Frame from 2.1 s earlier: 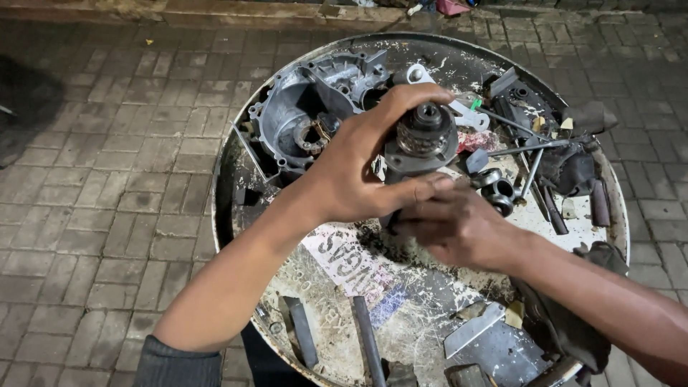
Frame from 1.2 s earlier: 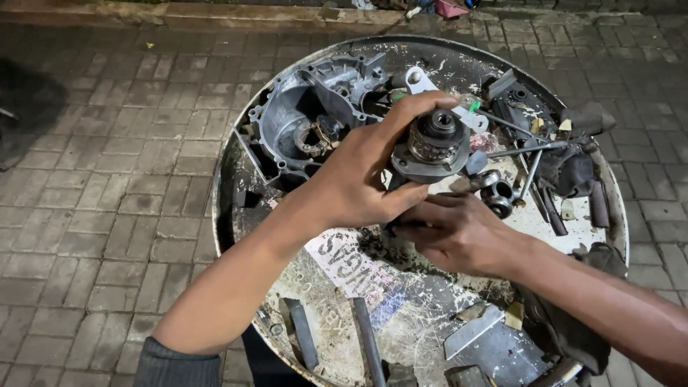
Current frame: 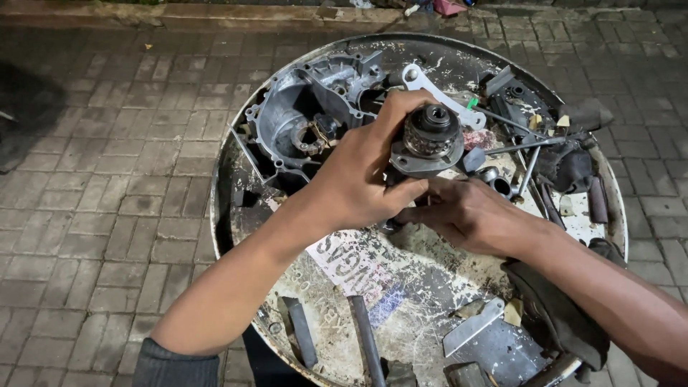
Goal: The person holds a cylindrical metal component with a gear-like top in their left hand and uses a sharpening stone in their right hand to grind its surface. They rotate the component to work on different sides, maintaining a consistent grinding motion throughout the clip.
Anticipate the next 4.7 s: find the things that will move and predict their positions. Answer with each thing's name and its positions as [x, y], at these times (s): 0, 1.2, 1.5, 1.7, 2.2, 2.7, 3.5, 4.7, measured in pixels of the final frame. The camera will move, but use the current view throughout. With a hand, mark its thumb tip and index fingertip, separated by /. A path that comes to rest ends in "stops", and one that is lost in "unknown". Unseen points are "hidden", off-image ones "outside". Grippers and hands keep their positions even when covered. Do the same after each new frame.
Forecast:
cylindrical metal component with gear top: [424, 154] [386, 129] [389, 128] [391, 128] [391, 129] [391, 131] [394, 140] [397, 142]
small dark sharpening stone: hidden [406, 196] [397, 204] [400, 194] [403, 190] [414, 201] [400, 221] [404, 206]
left hand: [425, 198]/[429, 104] [406, 131]/[393, 64] [405, 130]/[391, 59] [406, 132]/[395, 61] [410, 133]/[398, 65] [412, 135]/[387, 62] [414, 144]/[397, 71] [415, 150]/[401, 77]
right hand: [430, 212]/[400, 220] [393, 212]/[396, 189] [388, 218]/[394, 146] [382, 203]/[377, 173] [380, 200]/[378, 184] [383, 211]/[380, 197] [381, 236]/[382, 185] [389, 217]/[408, 198]

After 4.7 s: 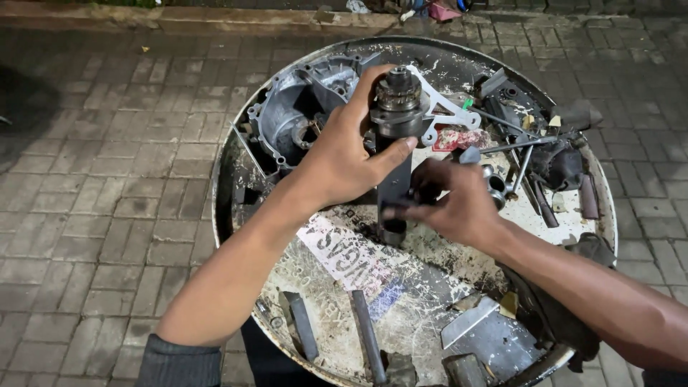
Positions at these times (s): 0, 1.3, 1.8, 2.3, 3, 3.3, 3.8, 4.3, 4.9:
small dark sharpening stone: [402, 202] [410, 210] [415, 205] [408, 216] [420, 193] [412, 207] [422, 191] stops
right hand: [388, 212]/[407, 194] [392, 220]/[395, 231] [400, 210]/[414, 221] [399, 224]/[402, 223] [403, 196]/[426, 214] [392, 216]/[404, 220] [405, 198]/[423, 206] [403, 204]/[412, 217] [405, 205]/[408, 205]

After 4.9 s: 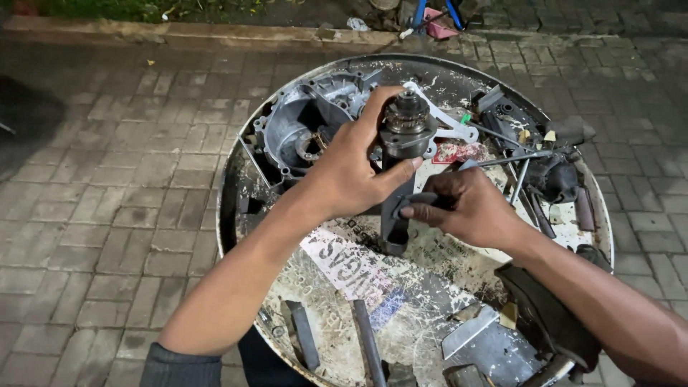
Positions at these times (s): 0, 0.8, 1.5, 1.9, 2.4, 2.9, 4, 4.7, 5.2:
cylindrical metal component with gear top: [404, 155] [410, 159] [415, 157] [419, 158] [413, 160] [416, 163] [420, 169] [420, 168] [416, 165]
small dark sharpening stone: [418, 200] [421, 204] [437, 176] [429, 190] [437, 178] [442, 177] [447, 174] [427, 215] [432, 202]
left hand: [415, 169]/[407, 96] [416, 178]/[428, 98] [414, 175]/[432, 97] [413, 164]/[435, 95] [414, 175]/[420, 102] [418, 184]/[423, 110] [415, 185]/[435, 125] [416, 186]/[434, 125] [412, 180]/[428, 116]
right hand: [405, 216]/[409, 216] [408, 221]/[415, 231] [419, 194]/[414, 192] [407, 202]/[407, 178] [415, 185]/[408, 186] [422, 183]/[411, 176] [434, 186]/[444, 209] [412, 230]/[412, 219] [415, 211]/[421, 196]

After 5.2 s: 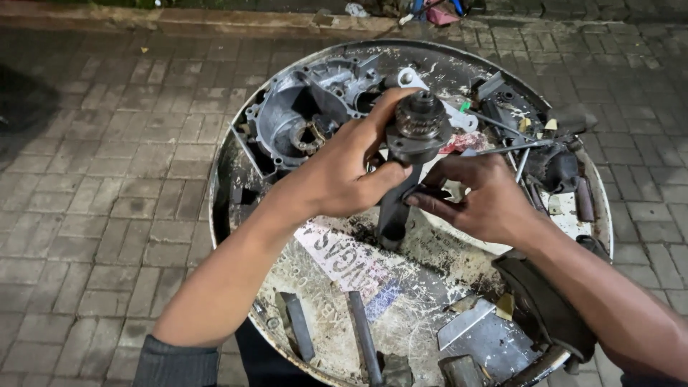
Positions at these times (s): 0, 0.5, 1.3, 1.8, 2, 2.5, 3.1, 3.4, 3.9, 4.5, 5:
cylindrical metal component with gear top: [413, 154] [413, 151] [408, 148] [408, 148] [408, 148] [419, 160] [430, 169] [439, 184] stops
small dark sharpening stone: [430, 192] [418, 214] [425, 183] [429, 184] [424, 205] [438, 189] [443, 199] hidden hidden hidden hidden
left hand: [409, 170]/[425, 102] [410, 166]/[423, 99] [408, 158]/[414, 90] [407, 161]/[418, 99] [407, 160]/[416, 98] [409, 176]/[434, 114] [414, 191]/[444, 121] [415, 212]/[462, 141] [420, 221]/[456, 144] stops
right hand: [412, 202]/[419, 187] [405, 228]/[403, 216] [408, 196]/[420, 189] [420, 186]/[425, 187] [411, 213]/[413, 205] [429, 182]/[435, 179] [434, 192]/[444, 181] [452, 197]/[480, 198] [437, 204]/[454, 201] [394, 239]/[392, 206] [409, 246]/[393, 220]

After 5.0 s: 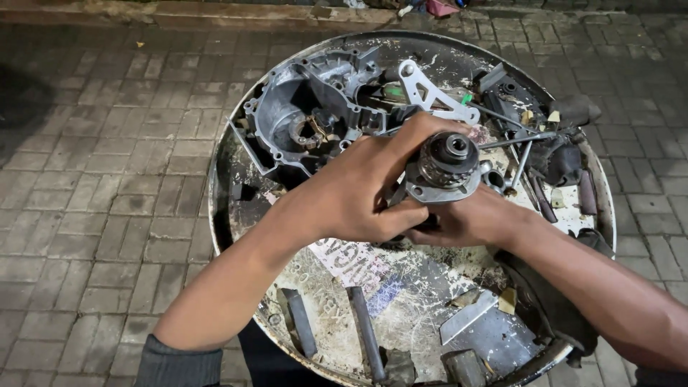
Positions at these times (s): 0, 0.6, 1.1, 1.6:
cylindrical metal component with gear top: [440, 181] [440, 180] [421, 157] [411, 151]
left hand: [426, 222]/[458, 135] [424, 218]/[456, 134] [435, 184]/[418, 109] [454, 177]/[414, 59]
right hand: [412, 241]/[395, 215] [413, 235]/[403, 214] [416, 227]/[399, 191] [426, 206]/[421, 199]

